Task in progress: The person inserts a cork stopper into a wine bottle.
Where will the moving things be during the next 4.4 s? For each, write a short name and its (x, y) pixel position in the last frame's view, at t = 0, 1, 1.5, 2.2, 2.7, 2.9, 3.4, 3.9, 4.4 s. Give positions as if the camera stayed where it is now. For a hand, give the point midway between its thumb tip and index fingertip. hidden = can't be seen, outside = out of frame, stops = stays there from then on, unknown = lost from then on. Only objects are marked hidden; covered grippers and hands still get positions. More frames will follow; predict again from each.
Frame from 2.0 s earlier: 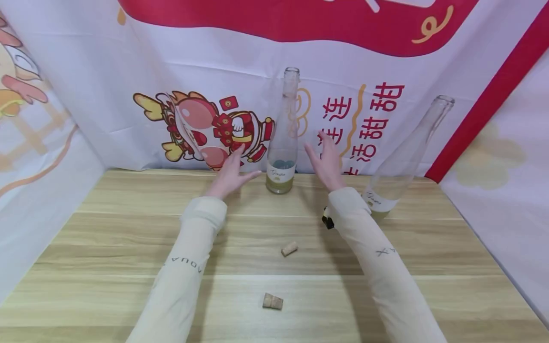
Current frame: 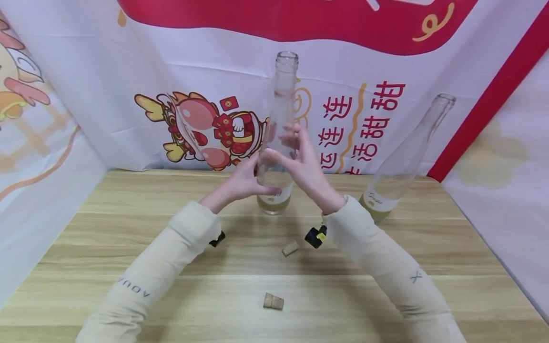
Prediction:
clear glass wine bottle: (279, 143) (257, 195) (255, 208) (255, 214) stops
tan cork stopper: (291, 249) (291, 249) (291, 249) (291, 249) (291, 249) (291, 249) (288, 249) (291, 236) (292, 200)
left hand: (275, 171) (258, 226) (257, 234) (254, 230) (259, 226) stops
right hand: (271, 138) (245, 195) (244, 208) (243, 216) (269, 226) (277, 236) (286, 248) (288, 235) (286, 197)

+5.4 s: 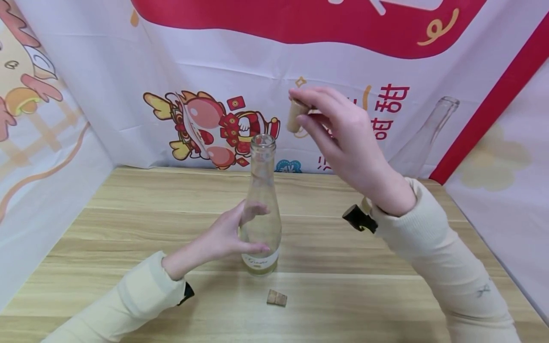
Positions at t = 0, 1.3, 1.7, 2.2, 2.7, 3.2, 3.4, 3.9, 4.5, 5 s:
clear glass wine bottle: (262, 212) (261, 212) (261, 213) (262, 213) (261, 211) (261, 212) (261, 211) (280, 181) (298, 133) (298, 124)
tan cork stopper: (297, 115) (260, 137) (259, 138) (262, 135) (264, 132) (263, 132) (264, 132) (292, 95) (314, 41) (310, 43)
left hand: (265, 225) (265, 226) (265, 226) (265, 225) (258, 238) (258, 245) (259, 245) (274, 218) (291, 170) (289, 154)
right hand: (289, 110) (252, 136) (254, 136) (257, 136) (263, 186) (250, 215) (251, 215) (267, 187) (285, 141) (286, 127)

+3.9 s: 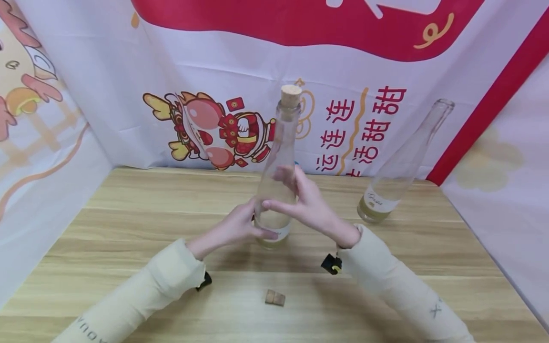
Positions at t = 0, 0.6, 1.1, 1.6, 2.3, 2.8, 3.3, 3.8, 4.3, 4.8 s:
clear glass wine bottle: (279, 181) (299, 129) (294, 121) (295, 133) (295, 134) (299, 135) stops
tan cork stopper: (291, 96) (313, 44) (309, 46) (305, 69) stops
left hand: (273, 218) (290, 171) (287, 155) (285, 164) (282, 177) (276, 204) (306, 209) (347, 198) (372, 181) (378, 183)
right hand: (266, 187) (284, 142) (285, 128) (285, 137) (290, 154) (309, 193) (340, 220) (382, 205) (406, 170) (396, 164)

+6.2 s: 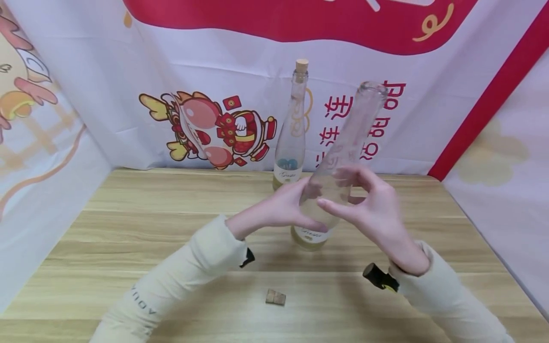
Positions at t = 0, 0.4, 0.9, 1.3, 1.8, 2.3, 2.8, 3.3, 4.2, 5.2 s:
clear glass wine bottle: (335, 175) (301, 183) (281, 206) (279, 214) stops
tan cork stopper: (275, 297) (275, 297) (275, 297) (275, 297) (275, 297) (275, 297) (267, 297) (267, 296) (309, 250) (321, 145)
left hand: (322, 206) (295, 215) (280, 232) (276, 238) stops
right hand: (324, 188) (292, 200) (274, 220) (271, 226) (275, 230) (278, 287) (271, 300) (267, 299) (305, 249) (312, 151)

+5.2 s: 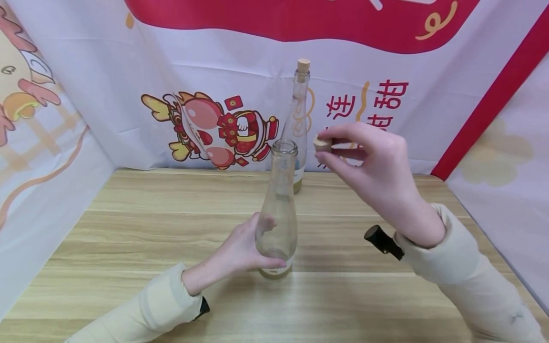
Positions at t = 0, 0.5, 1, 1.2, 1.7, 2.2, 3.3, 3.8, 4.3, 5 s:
clear glass wine bottle: (278, 214) (278, 214) (278, 214) (278, 214) (278, 214) (278, 215) (278, 214) (278, 214) (288, 205) (365, 163)
tan cork stopper: (323, 145) (306, 120) (287, 130) (286, 135) (284, 136) (282, 138) (285, 136) (284, 136) (304, 124) (414, 60)
left hand: (276, 240) (276, 240) (276, 240) (276, 241) (277, 240) (277, 239) (275, 242) (272, 250) (282, 242) (342, 205)
right hand: (314, 151) (299, 120) (278, 132) (281, 141) (283, 144) (274, 142) (270, 216) (265, 223) (275, 212) (346, 168)

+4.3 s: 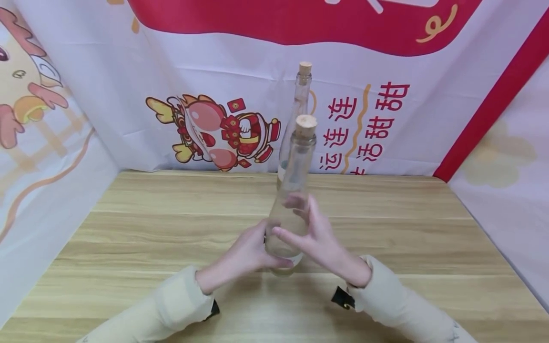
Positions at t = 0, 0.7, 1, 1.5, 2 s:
clear glass wine bottle: (290, 206) (366, 164) (398, 159) (441, 168) (453, 181)
tan cork stopper: (305, 126) (413, 63) (456, 61) (516, 78) (521, 105)
left hand: (284, 242) (344, 205) (371, 197) (404, 205) (417, 215)
right hand: (277, 212) (347, 169) (376, 163) (420, 168) (432, 182)

